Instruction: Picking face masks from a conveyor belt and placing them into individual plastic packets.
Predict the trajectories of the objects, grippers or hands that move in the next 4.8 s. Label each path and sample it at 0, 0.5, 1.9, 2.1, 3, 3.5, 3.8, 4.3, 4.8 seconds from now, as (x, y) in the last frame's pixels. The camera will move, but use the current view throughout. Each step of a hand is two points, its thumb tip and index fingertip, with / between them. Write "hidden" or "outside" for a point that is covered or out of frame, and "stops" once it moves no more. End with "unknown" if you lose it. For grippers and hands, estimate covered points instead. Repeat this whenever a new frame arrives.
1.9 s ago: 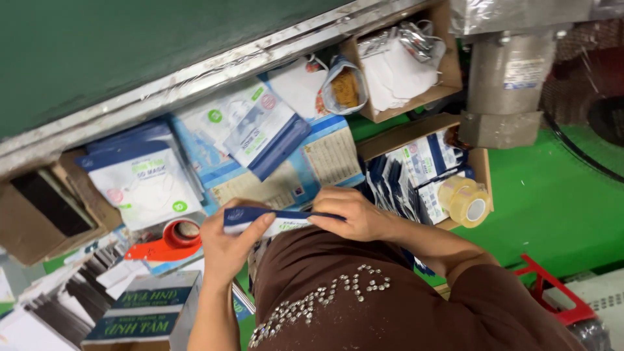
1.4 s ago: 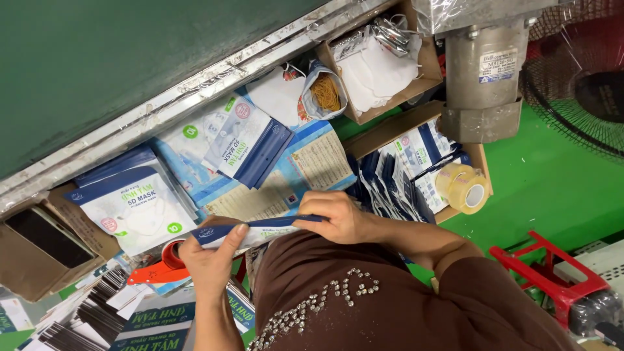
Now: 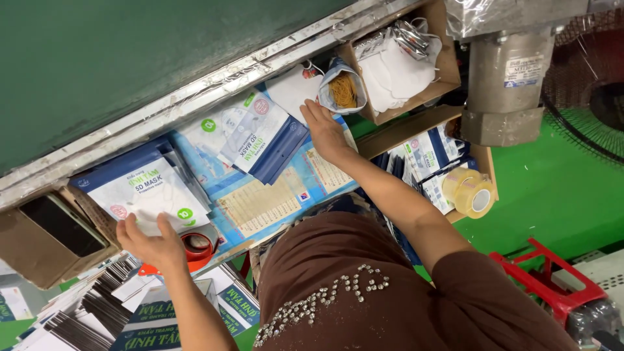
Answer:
blue and white mask packet: (142, 195) (145, 196) (145, 196) (145, 196) (143, 209) (152, 202) (159, 202) (188, 223) (177, 231)
stack of filled mask packets: (148, 182) (148, 182) (148, 182) (148, 182) (148, 182) (148, 199) (153, 197) (182, 211) (160, 204)
few white face masks: (293, 91) (297, 90) (296, 145) (294, 147) (296, 102) stops
left hand: (161, 216)/(131, 216) (198, 207)/(175, 203) (284, 170)/(269, 152) (278, 173)/(261, 159) (168, 215)/(141, 218) (156, 210)/(123, 210) (161, 209)/(132, 203) (167, 203)/(162, 180) (170, 230)/(148, 216)
right hand: (316, 126)/(304, 106) (313, 123)/(308, 117) (340, 146)/(326, 140) (337, 146)/(320, 143) (311, 138)/(306, 111) (178, 199)/(192, 166) (174, 213)/(177, 187) (213, 200)/(201, 166) (207, 227)/(196, 197)

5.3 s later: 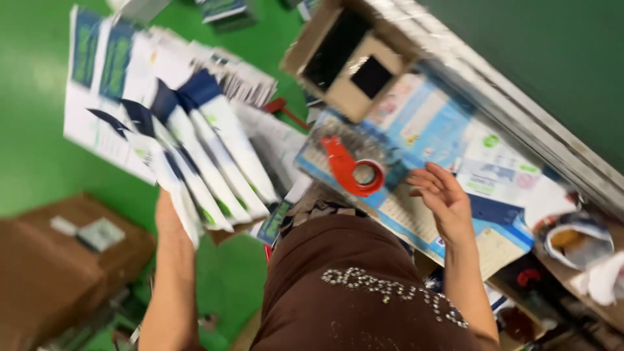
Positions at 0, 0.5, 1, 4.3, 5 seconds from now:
blue and white mask packet: (156, 175) (185, 207) (209, 178) hidden hidden
stack of filled mask packets: (190, 156) (196, 204) (214, 177) hidden hidden
left hand: (182, 179)/(188, 163) (190, 205)/(185, 201) (223, 174)/(199, 179) (572, 322)/(559, 306) (621, 118)/(610, 108)
right hand: (423, 195)/(427, 164) (366, 185)/(366, 160) (349, 196)/(355, 171) (464, 267)/(471, 252) (561, 221)/(576, 201)

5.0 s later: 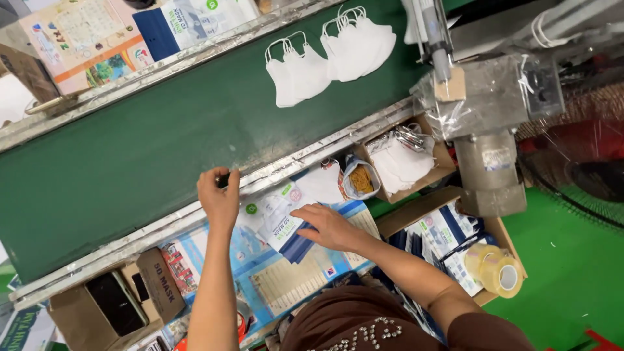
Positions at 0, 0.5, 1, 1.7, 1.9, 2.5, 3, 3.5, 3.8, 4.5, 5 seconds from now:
bunch of white face masks: (297, 76) (297, 76) (283, 67) (222, 155) (219, 156) (224, 160) (226, 182) (220, 200) (223, 203) (221, 206) (201, 233)
bunch of white face masks: (359, 49) (359, 49) (359, 49) (310, 68) (300, 76) (275, 89) (245, 173) (241, 190) hidden hidden hidden
small bunch of white face masks: hidden hidden hidden hidden hidden hidden hidden hidden (254, 170) (275, 170) (310, 203)
left hand: (236, 172)/(228, 174) (232, 159)/(222, 158) (232, 158)/(217, 156) (218, 165)/(217, 160) (217, 167)/(215, 163) (226, 169)/(227, 164) (245, 207)/(246, 183) (230, 219)/(228, 203) (234, 215)/(236, 208) (233, 220)/(236, 211) (209, 253)/(209, 240)
right hand: (300, 233)/(293, 214) (266, 128)/(268, 82) (288, 92)/(277, 76) (279, 121)/(287, 70) (275, 112)/(293, 65) (282, 109)/(275, 79) (252, 227)/(241, 181) (257, 207)/(252, 185) (268, 186)/(264, 167) (290, 186)/(292, 169) (325, 200)/(324, 190)

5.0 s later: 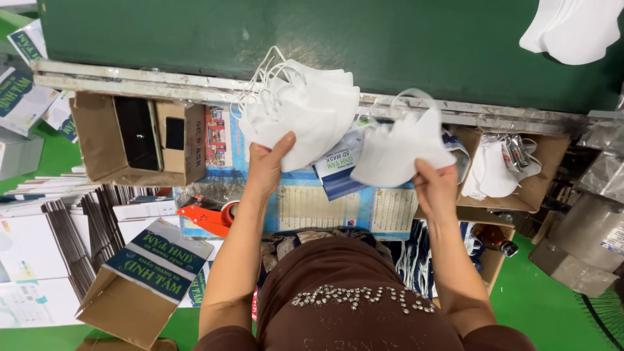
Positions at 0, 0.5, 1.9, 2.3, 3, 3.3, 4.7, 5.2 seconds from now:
bunch of white face masks: (300, 112) (328, 141) (353, 167) (355, 166) (360, 168) (363, 168) (363, 186) (366, 189)
small bunch of white face masks: (402, 151) (401, 156) (417, 154) stops
left hand: (293, 137)/(291, 121) (324, 165)/(321, 148) (350, 178)/(347, 161) (350, 183)/(346, 160) (347, 176)/(346, 157) (350, 174)/(344, 155) (352, 189)/(350, 177) (356, 198)/(354, 185)
right hand: (421, 159)/(426, 149) (411, 175)/(436, 155) (384, 197)/(385, 196) (387, 185)/(402, 180) (390, 195)/(399, 189) (406, 189)/(412, 183) (413, 217)/(417, 200) (416, 213)/(408, 200)

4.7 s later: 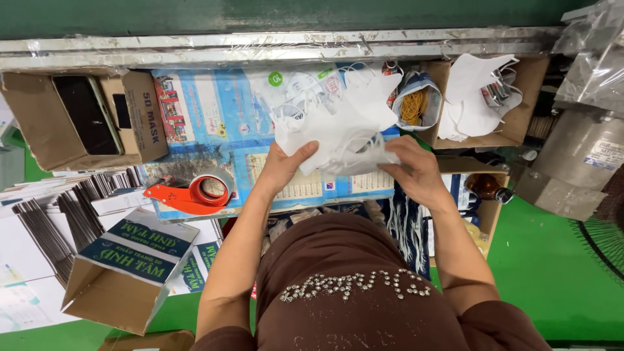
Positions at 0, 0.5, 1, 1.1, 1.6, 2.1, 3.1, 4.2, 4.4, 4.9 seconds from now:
bunch of white face masks: (327, 141) (329, 144) (313, 138) (312, 139) (320, 161) (322, 161) (324, 165) (302, 157) (305, 152) (309, 146)
left hand: (314, 146)/(314, 136) (319, 154)/(319, 142) (291, 131)/(287, 127) (291, 131)/(287, 126) (318, 154)/(318, 146) (317, 154)/(321, 147) (297, 158)/(310, 151) (301, 163)/(299, 154) (304, 160)/(302, 151) (308, 158)/(305, 148)
right hand: (382, 165)/(383, 146) (385, 161)/(372, 147) (400, 159)/(384, 152) (400, 161)/(383, 154) (349, 174)/(348, 151) (341, 174)/(339, 155) (347, 176)/(347, 154) (369, 124)/(370, 119) (362, 127)/(367, 111) (363, 120)/(365, 118)

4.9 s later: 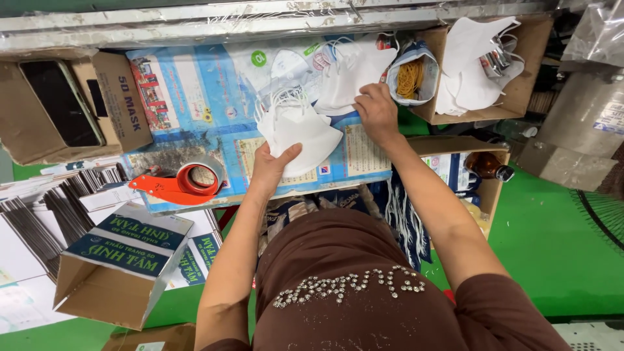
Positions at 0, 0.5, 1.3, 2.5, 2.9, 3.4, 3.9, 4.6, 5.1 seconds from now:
stack of empty mask packets: (293, 78) (293, 78) (293, 78) (293, 78) (293, 78) (293, 78) (293, 78) (270, 87) (258, 93)
bunch of white face masks: (299, 135) (296, 135) (292, 129) (306, 148) (277, 140) (275, 138) (332, 134) (364, 75) (349, 62)
single white face mask: hidden hidden hidden hidden (346, 78) (462, 81) (469, 76) stops
left hand: (299, 148)/(296, 137) (296, 146)/(293, 135) (293, 138)/(288, 129) (309, 163)/(309, 156) (292, 154)/(284, 141) (291, 149)/(281, 135) (312, 156)/(307, 136) (261, 139)/(259, 97) outside
right hand: (356, 106)/(359, 103) (351, 106)/(366, 71) (345, 102)/(361, 90) (343, 140)/(344, 112) (343, 100)/(358, 78) (467, 97)/(488, 86) (353, 150)/(348, 129) (372, 89)/(379, 87) (326, 131)/(344, 115)

